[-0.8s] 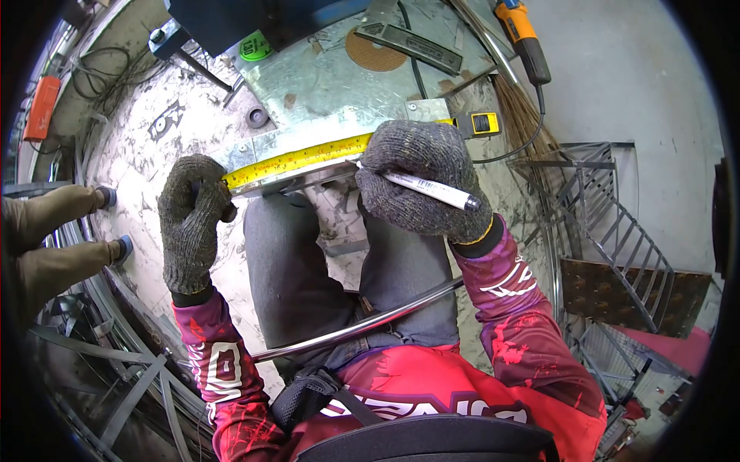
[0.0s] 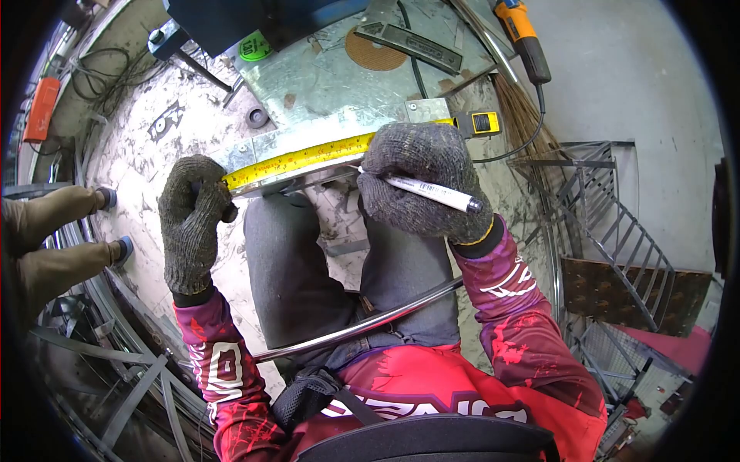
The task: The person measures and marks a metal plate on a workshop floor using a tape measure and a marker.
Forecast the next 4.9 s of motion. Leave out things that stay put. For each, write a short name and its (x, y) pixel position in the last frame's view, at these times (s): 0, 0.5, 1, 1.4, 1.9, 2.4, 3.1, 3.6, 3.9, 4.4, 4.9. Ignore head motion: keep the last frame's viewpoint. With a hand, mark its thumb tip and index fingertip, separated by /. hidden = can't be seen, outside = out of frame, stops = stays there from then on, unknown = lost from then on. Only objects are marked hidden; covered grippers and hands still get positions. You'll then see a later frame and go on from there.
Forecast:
yellow and black tape measure: (480, 124) (479, 123) (480, 123) (480, 124) (480, 124) (482, 123) (484, 125) (493, 126) (592, 125) (533, 110) (513, 102)
white marker pen: (428, 191) (426, 189) (427, 189) (426, 190) (426, 189) (438, 181) (525, 130) (507, 137) (593, 144) (543, 116) (524, 108)
right hand: (366, 187)/(373, 170) (364, 186)/(369, 167) (365, 186)/(369, 169) (364, 188)/(370, 169) (362, 186)/(368, 167) (372, 181)/(381, 164) (491, 115)/(507, 86) (459, 126)/(491, 99) (550, 99)/(590, 83) (515, 101)/(534, 87) (508, 95)/(523, 84)

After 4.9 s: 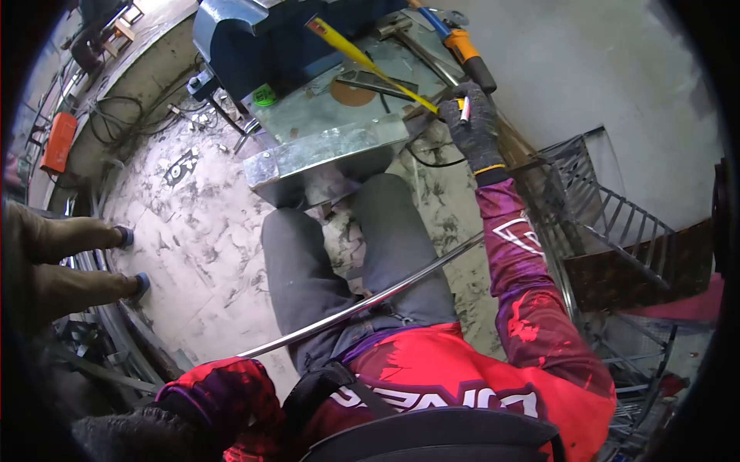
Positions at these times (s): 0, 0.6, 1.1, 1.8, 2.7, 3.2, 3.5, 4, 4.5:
yellow and black tape measure: (456, 107) (437, 107) (403, 82) (392, 71) stops
white marker pen: (465, 110) (445, 105) (410, 75) (480, 186) (449, 277) (487, 301) (484, 339) (313, 282) (284, 271)
long shiny steel tube: (368, 304) (368, 304) (368, 304) (356, 308) (347, 291) (335, 290) (364, 288) (289, 243) (284, 265)
left hand: (169, 439)/(143, 429) (188, 275)/(177, 245) (298, 254)/(302, 246) (276, 278)/(276, 270) (194, 355)/(195, 354) (211, 298)/(199, 292) (253, 241)/(239, 232) (259, 248)/(255, 236) (263, 257)/(257, 247)
right hand: (450, 103)/(460, 92) (434, 101)/(442, 91) (398, 80)/(402, 66) (451, 176)/(454, 164) (432, 284)/(439, 255) (468, 304)/(468, 290) (461, 372)/(451, 350) (274, 301)/(260, 296) (251, 292)/(244, 297)

